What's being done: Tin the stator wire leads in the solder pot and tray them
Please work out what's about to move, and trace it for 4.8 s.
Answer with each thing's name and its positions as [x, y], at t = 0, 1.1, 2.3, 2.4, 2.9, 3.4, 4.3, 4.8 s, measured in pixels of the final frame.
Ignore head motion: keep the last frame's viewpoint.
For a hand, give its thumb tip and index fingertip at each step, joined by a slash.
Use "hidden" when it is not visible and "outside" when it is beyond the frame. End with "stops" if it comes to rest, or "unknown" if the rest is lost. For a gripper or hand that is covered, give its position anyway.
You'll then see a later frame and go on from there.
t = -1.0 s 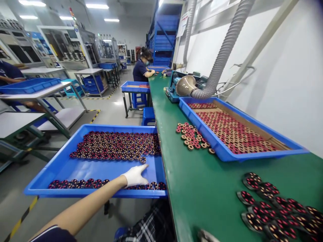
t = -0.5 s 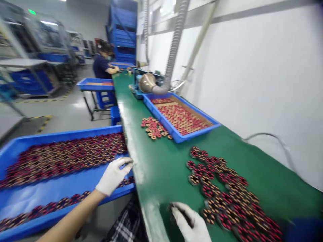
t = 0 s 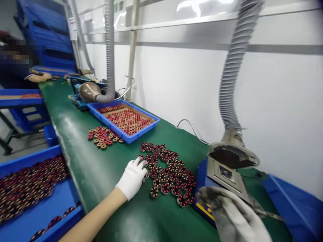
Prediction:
copper-wound ring stator: [145, 169] [263, 217] [234, 197] [235, 195] [226, 193] [234, 193] [233, 201] [235, 198]
left hand: [144, 174]/[147, 174] [255, 227]/[257, 210] [210, 174]/[221, 177] [218, 187]/[229, 177] [209, 174]/[219, 172] [218, 196]/[232, 178] [204, 175]/[214, 173] [221, 191]/[228, 172]
right hand: [219, 197]/[213, 190] [304, 218]/[286, 211] [252, 203]/[232, 183] [255, 202]/[233, 184] [242, 197]/[223, 181] [252, 197]/[238, 186] [256, 210]/[235, 189] [224, 200]/[245, 195]

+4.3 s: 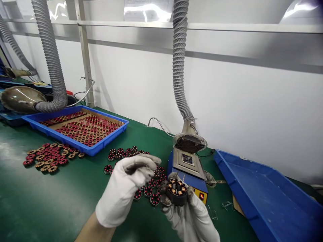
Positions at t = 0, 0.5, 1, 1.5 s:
left hand: [152, 174]/[158, 170] [166, 185]/[171, 164] [168, 176]/[167, 164] [168, 180]/[170, 164]
right hand: [191, 193]/[179, 178] [171, 192]/[187, 181] [170, 190]/[189, 194] [165, 194]/[184, 197]

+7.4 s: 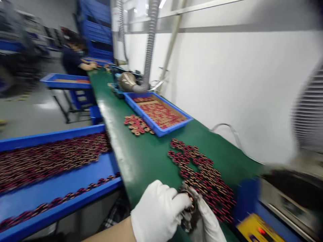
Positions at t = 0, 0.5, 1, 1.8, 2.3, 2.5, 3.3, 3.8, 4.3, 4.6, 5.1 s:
copper-wound ring stator: [188, 201] [103, 162] hidden hidden hidden hidden hidden hidden hidden hidden hidden
left hand: [183, 212]/[189, 206] [109, 168]/[108, 164] [117, 156]/[117, 151] outside outside outside outside [317, 218]/outside outside outside outside

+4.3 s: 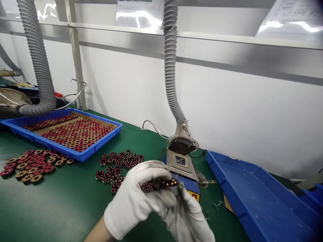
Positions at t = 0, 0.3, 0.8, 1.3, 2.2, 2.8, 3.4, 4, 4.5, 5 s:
copper-wound ring stator: [172, 186] [172, 187] [171, 185] [169, 190] [175, 189] [174, 190] [171, 193] [172, 195] [179, 185] [173, 190]
left hand: [166, 192]/[172, 179] [180, 206]/[181, 180] [170, 194]/[175, 181] [162, 189]/[170, 185] [171, 197]/[175, 183] [168, 194]/[173, 185] [157, 189]/[166, 186] [150, 181]/[155, 180] [156, 182]/[165, 188] [159, 176]/[159, 169]
right hand: [181, 185]/[172, 175] [183, 188]/[176, 177] [180, 183]/[171, 179] [172, 186]/[169, 170] [186, 186]/[180, 176] [185, 188]/[173, 180] [182, 197]/[177, 180] [185, 198]/[174, 177] [177, 192]/[183, 175] [166, 194]/[182, 189]

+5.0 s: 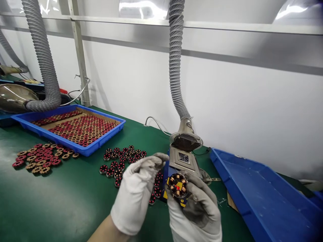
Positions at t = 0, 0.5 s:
left hand: [163, 171]/[164, 164] [165, 172]/[163, 157]

